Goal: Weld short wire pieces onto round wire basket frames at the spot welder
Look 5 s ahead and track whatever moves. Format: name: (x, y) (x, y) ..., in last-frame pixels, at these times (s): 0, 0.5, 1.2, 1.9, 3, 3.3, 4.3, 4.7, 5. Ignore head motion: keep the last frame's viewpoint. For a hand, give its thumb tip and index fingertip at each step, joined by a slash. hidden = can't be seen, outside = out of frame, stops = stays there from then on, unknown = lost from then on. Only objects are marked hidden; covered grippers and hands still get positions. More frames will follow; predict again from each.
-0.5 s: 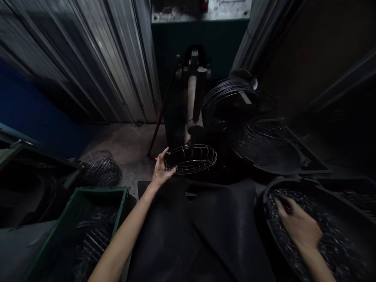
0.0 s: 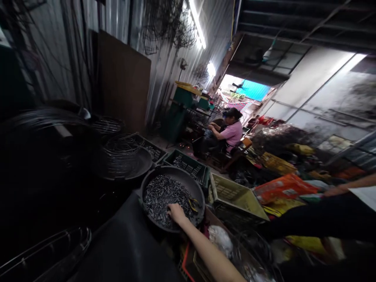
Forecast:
short wire piece: hidden (140, 217) (76, 263) outside outside outside hidden hidden hidden
short wire piece: hidden hidden hidden hidden hidden hidden hidden (148, 212) (88, 254)
right hand: (164, 209)/(166, 203) (141, 220)/(137, 219) (76, 274)/(73, 264) outside outside (12, 279)/outside (166, 223)/(165, 223) (147, 219)/(149, 212) (88, 260)/(85, 253)

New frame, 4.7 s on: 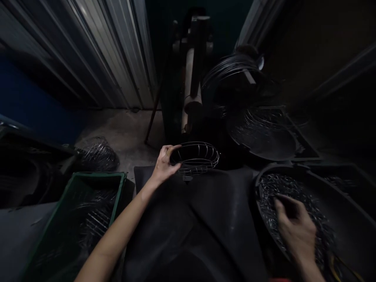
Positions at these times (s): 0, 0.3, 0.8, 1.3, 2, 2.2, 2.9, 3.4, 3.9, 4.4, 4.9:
round wire basket frame: (194, 157) (194, 160) (190, 157) (190, 153) (188, 144) (189, 145) (191, 145) (159, 192) (155, 200) (151, 196) (201, 141)
short wire piece: (275, 197) (223, 176) (186, 152) (186, 147) (186, 140) (188, 139) hidden hidden hidden hidden hidden
left hand: (180, 163)/(181, 148) (180, 163)/(186, 147) (177, 161)/(182, 144) (178, 157)/(181, 141) (177, 149)/(181, 133) (177, 149)/(180, 132) (175, 152)/(178, 136) (136, 203)/(145, 199) (132, 205)/(122, 192) (135, 182)/(145, 170) (167, 125)/(177, 129)
right hand: (271, 202)/(272, 198) (223, 179)/(221, 174) (196, 159)/(185, 154) (196, 153)/(185, 151) (196, 147)/(186, 145) (194, 146)/(184, 144) (229, 176)/(227, 166) (192, 163)/(191, 162) (166, 166)/(165, 166) (183, 164)/(185, 162) (215, 148)/(214, 144)

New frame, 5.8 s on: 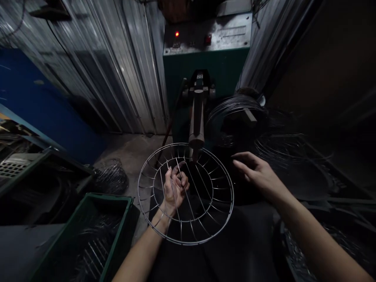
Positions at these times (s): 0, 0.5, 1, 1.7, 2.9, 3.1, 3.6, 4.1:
round wire basket frame: (186, 193) (184, 192) (182, 186) (177, 182) (173, 180) (173, 176) stops
left hand: (172, 166)/(186, 163) (169, 164)/(183, 162) (165, 162)/(178, 159) (161, 163)/(173, 157) (158, 164)/(166, 158) (157, 162)/(165, 157) (157, 161)/(163, 162) (156, 161)/(162, 162)
right hand: (230, 163)/(227, 160) (207, 156)/(207, 155) (209, 158)/(208, 157) (208, 162)/(207, 160) (207, 167)/(208, 165) (202, 164)/(204, 163) (205, 168)/(207, 164) (200, 163)/(202, 161)

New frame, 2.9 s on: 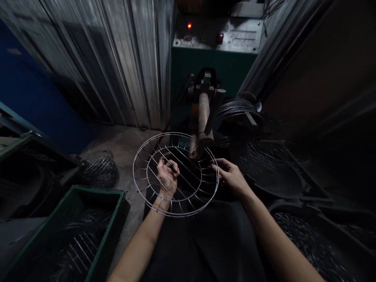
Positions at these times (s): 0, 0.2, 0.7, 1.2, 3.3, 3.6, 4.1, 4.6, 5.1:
yellow-handled pliers: hidden hidden hidden hidden (240, 254) (251, 246) (221, 183) (217, 185) (218, 187)
right hand: (211, 164)/(210, 162) (206, 161)/(206, 159) (209, 164)/(209, 161) (204, 159)/(204, 158) (242, 265)/(242, 253) (248, 256)/(243, 250) (215, 193)/(215, 190) (214, 196)/(213, 193) (214, 198)/(213, 196)

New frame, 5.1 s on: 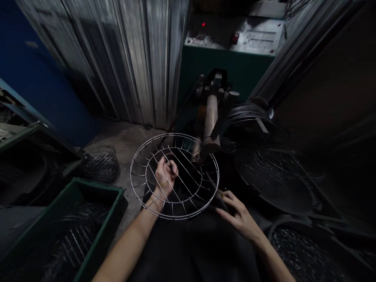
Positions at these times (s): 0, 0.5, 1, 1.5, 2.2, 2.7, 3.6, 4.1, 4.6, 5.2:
round wire basket frame: (175, 175) (176, 176) (176, 174) (177, 175) (177, 174) (179, 178) (182, 180) (179, 180) (177, 167) (176, 166)
yellow-handled pliers: (220, 196) (220, 202) (217, 194) (215, 201) (214, 200) (216, 197) (217, 202) (222, 202) (230, 203) (304, 264)
left hand: (165, 157)/(173, 156) (167, 157)/(174, 157) (168, 162)/(173, 164) (165, 160)/(172, 161) (166, 162)/(170, 167) (165, 165)/(170, 168) (165, 164)/(172, 168) (163, 162)/(169, 166) (160, 151)/(168, 156) (166, 151)/(171, 156)
right hand: (216, 207)/(214, 205) (218, 213)/(216, 213) (212, 201)/(210, 195) (209, 207)/(206, 201) (206, 210)/(206, 208) (206, 205)/(208, 207) (210, 213)/(220, 220) (214, 208)/(218, 214) (220, 209)/(224, 215) (283, 263)/(281, 257)

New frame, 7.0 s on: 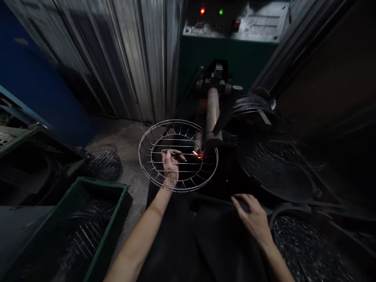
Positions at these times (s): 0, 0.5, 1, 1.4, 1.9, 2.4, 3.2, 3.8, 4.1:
left hand: (169, 148)/(174, 152) (172, 152)/(173, 155) (175, 152)/(172, 154) (175, 151)/(174, 153) (177, 149)/(176, 150) (177, 144)/(188, 149) (183, 150)/(188, 148) (183, 146)/(186, 143) (183, 147)/(185, 143)
right hand: (234, 197)/(234, 196) (214, 159)/(214, 158) (216, 164)/(215, 163) (217, 164)/(217, 163) (220, 164)/(219, 163) (216, 160)/(216, 159) (212, 155)/(214, 156) (212, 155)/(214, 155) (214, 159)/(215, 157)

